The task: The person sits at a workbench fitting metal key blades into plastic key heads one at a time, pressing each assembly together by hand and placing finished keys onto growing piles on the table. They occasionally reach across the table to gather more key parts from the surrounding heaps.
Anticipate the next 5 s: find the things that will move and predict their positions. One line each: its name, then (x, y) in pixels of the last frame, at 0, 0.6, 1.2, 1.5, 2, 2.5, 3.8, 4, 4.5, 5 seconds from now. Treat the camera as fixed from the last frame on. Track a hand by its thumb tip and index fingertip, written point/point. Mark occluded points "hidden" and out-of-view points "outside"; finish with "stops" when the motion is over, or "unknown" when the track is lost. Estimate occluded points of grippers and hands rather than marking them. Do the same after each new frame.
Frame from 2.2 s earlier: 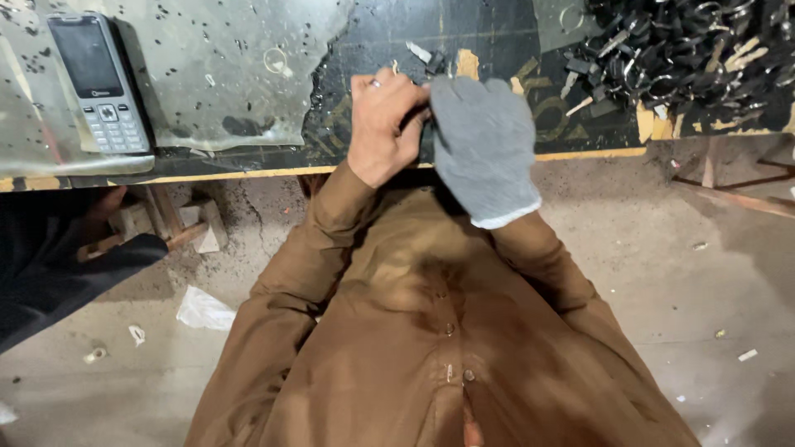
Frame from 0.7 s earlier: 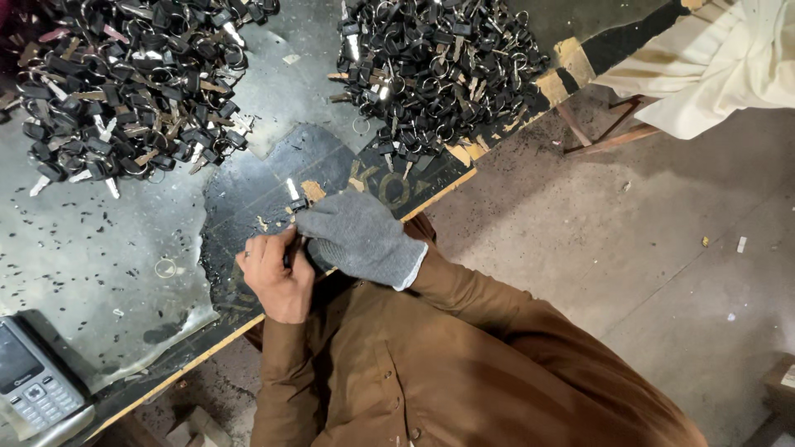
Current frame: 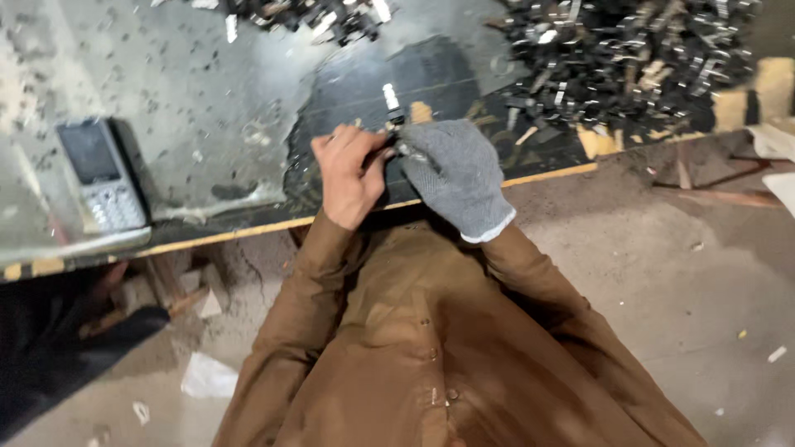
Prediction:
bunch of black-headed keys on a ring: (394, 124) (390, 122) (376, 139) (377, 155) (336, 96) (336, 96) (397, 105) stops
small tape-wrapped hand tool: (416, 154) (410, 167) (437, 164) (446, 163) (465, 160) (464, 163) (416, 138) (426, 133) (424, 132) (405, 145)
left hand: (389, 153)/(385, 144) (376, 151)/(351, 112) (373, 166)/(360, 139) (373, 184)/(365, 148) unknown
right hand: (403, 158)/(401, 132) (406, 175)/(404, 145) (391, 186)/(381, 154) (410, 169)/(394, 145) (439, 181)/(468, 123) (437, 181)/(463, 125) (423, 132)/(421, 107) (424, 132)/(422, 109) (420, 132)/(416, 113) (400, 136)/(396, 120)

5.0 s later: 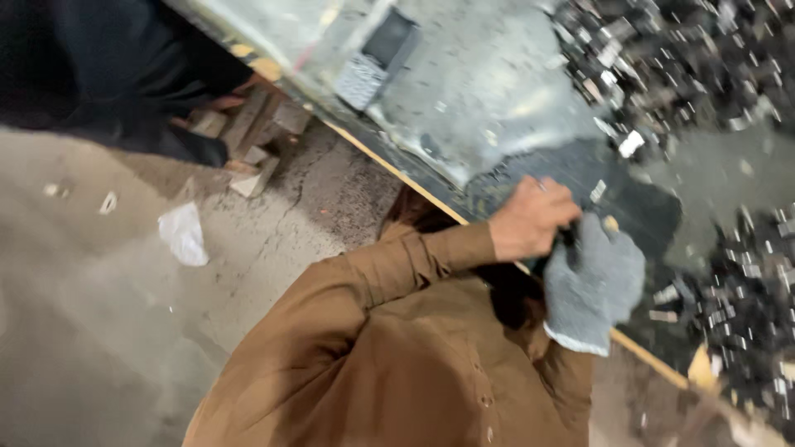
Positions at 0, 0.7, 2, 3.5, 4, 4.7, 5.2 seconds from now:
bunch of black-headed keys on a ring: (581, 216) (571, 223) (533, 271) (580, 211) (759, 244) hidden hidden
small tape-wrapped hand tool: (571, 246) hidden (582, 283) hidden (592, 290) (589, 269) (585, 266)
left hand: (556, 225)/(577, 217) (526, 227)/(551, 202) (518, 270)/(532, 263) (536, 219)/(546, 212) (727, 235)/outside unknown
right hand: (575, 237)/(586, 225) (557, 256)/(571, 238) (554, 275)/(607, 247) (552, 237)/(575, 222) (560, 282)/(633, 279) (560, 261)/(616, 242) (562, 256)/(618, 241)

